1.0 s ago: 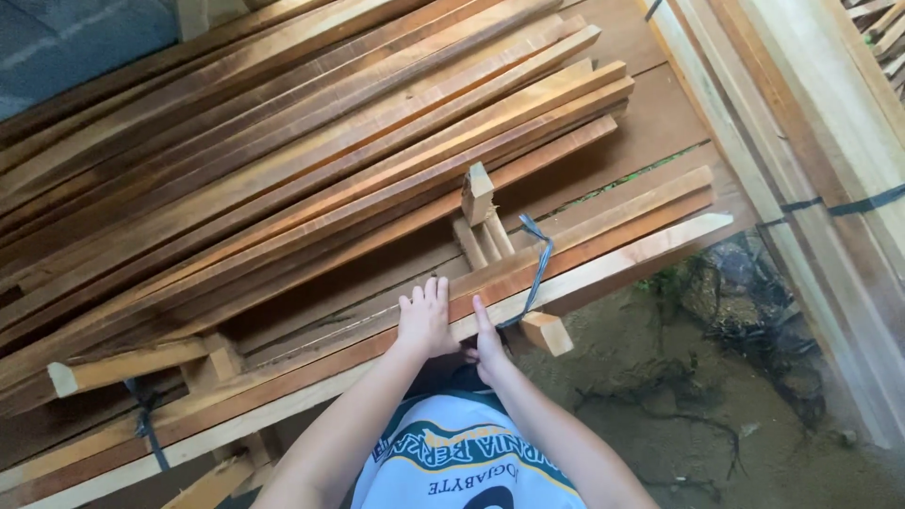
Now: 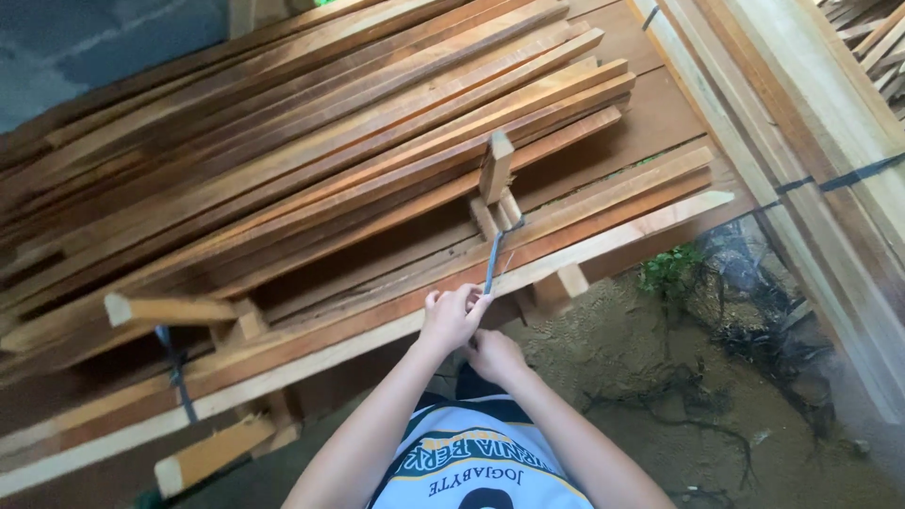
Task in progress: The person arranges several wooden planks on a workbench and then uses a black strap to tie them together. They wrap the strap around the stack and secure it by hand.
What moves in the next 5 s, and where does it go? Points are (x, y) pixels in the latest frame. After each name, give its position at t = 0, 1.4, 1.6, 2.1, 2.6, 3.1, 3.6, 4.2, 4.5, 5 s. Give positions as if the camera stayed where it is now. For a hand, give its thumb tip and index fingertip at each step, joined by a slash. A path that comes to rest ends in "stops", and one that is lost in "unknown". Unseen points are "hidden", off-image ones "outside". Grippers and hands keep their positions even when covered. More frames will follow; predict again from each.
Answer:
black strap: (489, 276) (454, 361) (454, 333) (455, 270) (447, 227) (444, 255) (464, 266) (441, 244) (447, 246) (447, 250)
left hand: (487, 298)/(479, 294) (409, 346)/(414, 353) (408, 280)/(408, 277) (467, 257)/(448, 276) (467, 217)/(453, 230) (428, 194)/(439, 220) (438, 202)/(443, 233) (439, 214)/(447, 239) (430, 275)/(437, 251) (435, 241)/(448, 258)
right hand: (466, 351)/(473, 353) (465, 372)/(471, 385) (461, 352)/(465, 366) (463, 367)/(472, 375) (476, 337)/(478, 349) (451, 316)/(458, 329) (471, 273)/(450, 259) (445, 258)/(442, 259) (440, 252)/(439, 259) (421, 201)/(414, 199)

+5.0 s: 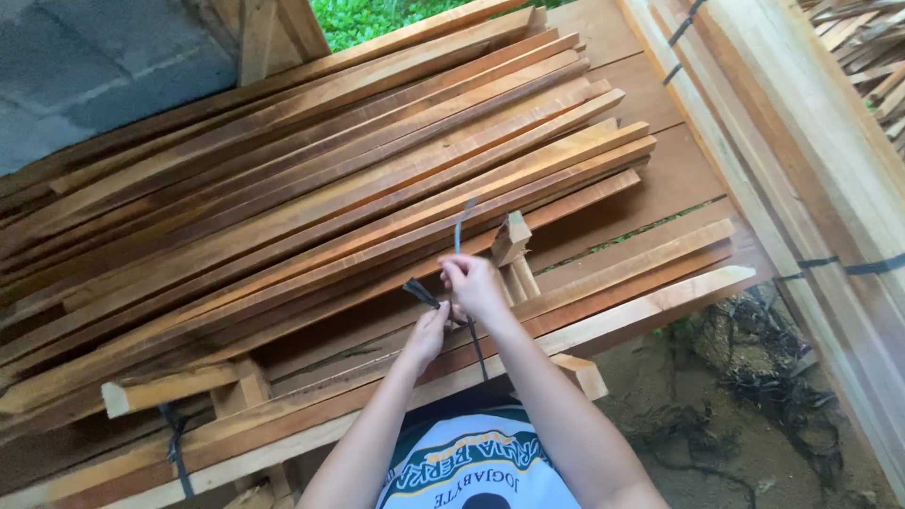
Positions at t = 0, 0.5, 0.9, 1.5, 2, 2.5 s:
left hand: (453, 300)/(466, 316) (453, 302)/(474, 316) (445, 300)/(454, 323) (458, 314)/(459, 314) (464, 312)/(470, 312) (440, 302)/(436, 290)
right hand: (443, 269)/(436, 266) (423, 220)/(419, 220) (467, 279)/(476, 269) (463, 324)/(460, 322) (460, 322)/(460, 325) (466, 314)/(469, 335)

